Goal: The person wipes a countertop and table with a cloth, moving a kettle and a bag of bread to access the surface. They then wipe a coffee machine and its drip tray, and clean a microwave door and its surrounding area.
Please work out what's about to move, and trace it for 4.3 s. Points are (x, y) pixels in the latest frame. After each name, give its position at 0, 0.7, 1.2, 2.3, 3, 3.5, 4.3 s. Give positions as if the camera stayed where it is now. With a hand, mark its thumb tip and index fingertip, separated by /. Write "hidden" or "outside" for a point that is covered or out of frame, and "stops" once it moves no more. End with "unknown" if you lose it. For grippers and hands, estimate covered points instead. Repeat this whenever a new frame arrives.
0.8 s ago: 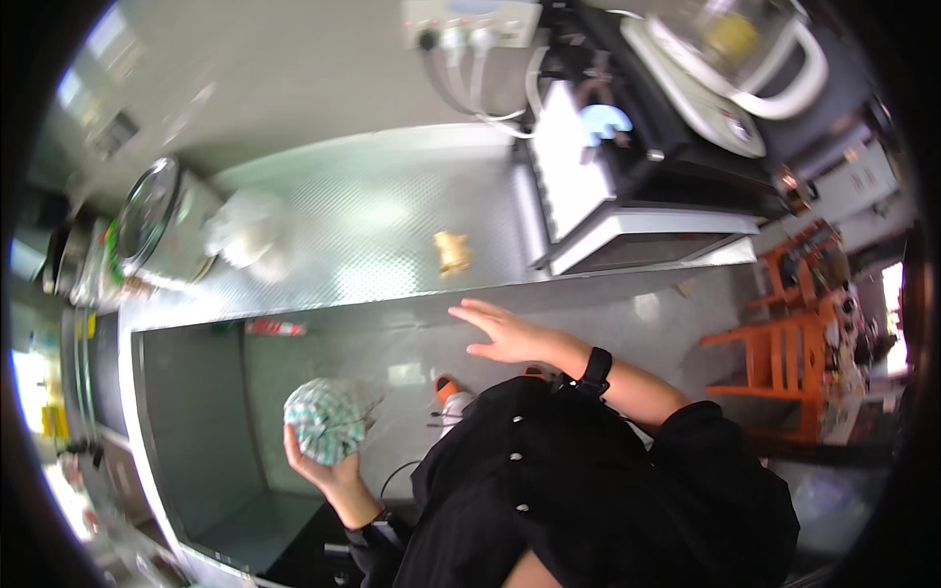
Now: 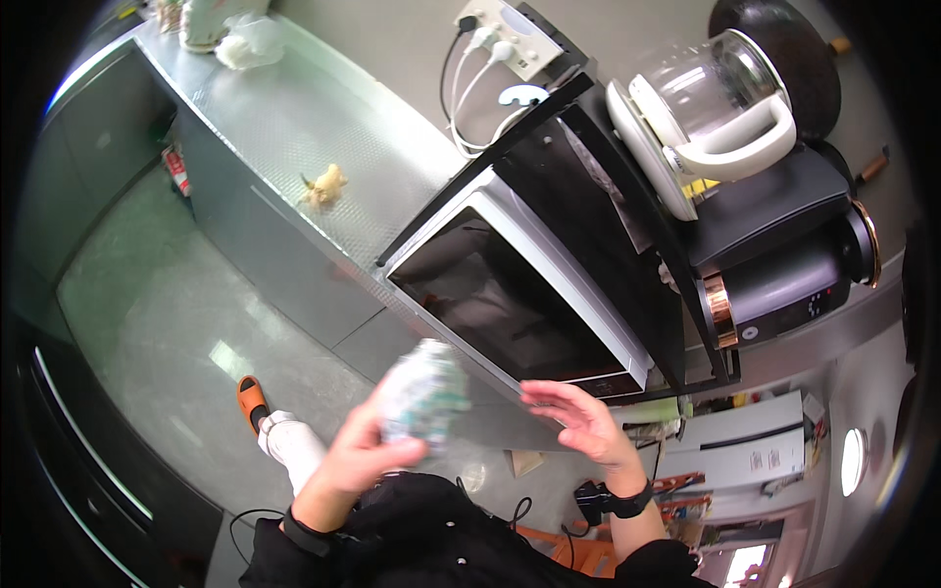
pastel checked cloth: (423, 394) (598, 386) (626, 430) (600, 437) (660, 382) (670, 378) (675, 374)
left hand: (420, 451)/(430, 384) (575, 259)/(578, 235) (559, 175)/(568, 142) (620, 157)/(606, 140) (390, 330)/(397, 307) (314, 397)/(319, 388) (322, 400)/(328, 394)
right hand: (555, 441)/(536, 383) (628, 396)/(611, 356) (652, 442)/(636, 406) (620, 450)/(606, 411) (655, 388)/(676, 369) (686, 369)/(686, 359) (685, 369)/(684, 363)

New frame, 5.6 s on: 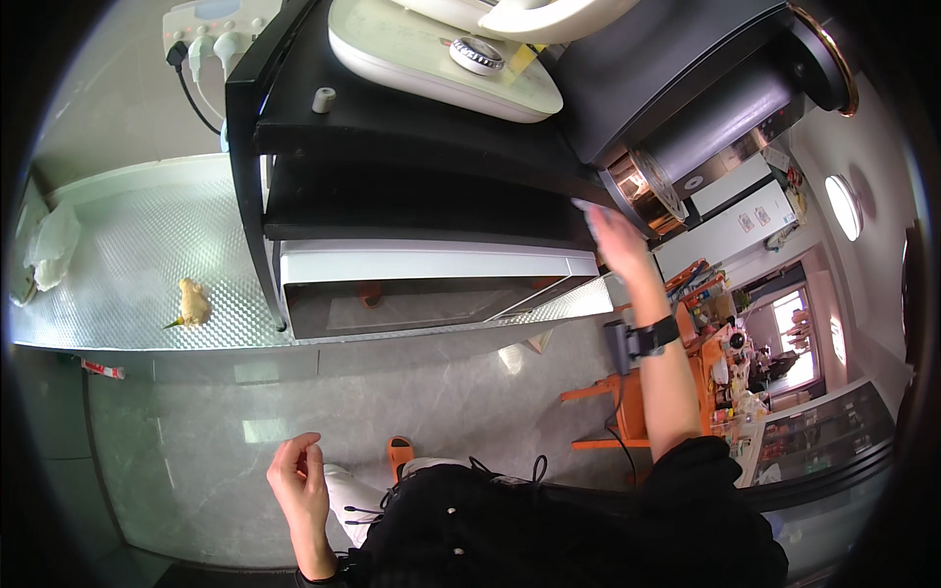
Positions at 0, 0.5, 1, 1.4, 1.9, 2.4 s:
pastel checked cloth: (588, 215) (545, 176) (397, 166) (627, 210) (561, 160) (621, 193)
left hand: (312, 449)/(314, 441) (305, 458)/(307, 453) (300, 464)/(303, 460) (311, 448)/(313, 443) (318, 440)/(319, 433) (311, 441)/(312, 434)
right hand: (586, 209)/(589, 212) (530, 170)/(536, 160) (407, 177)/(413, 147) (606, 175)/(609, 177) (534, 139)/(535, 135) (597, 166)/(605, 166)

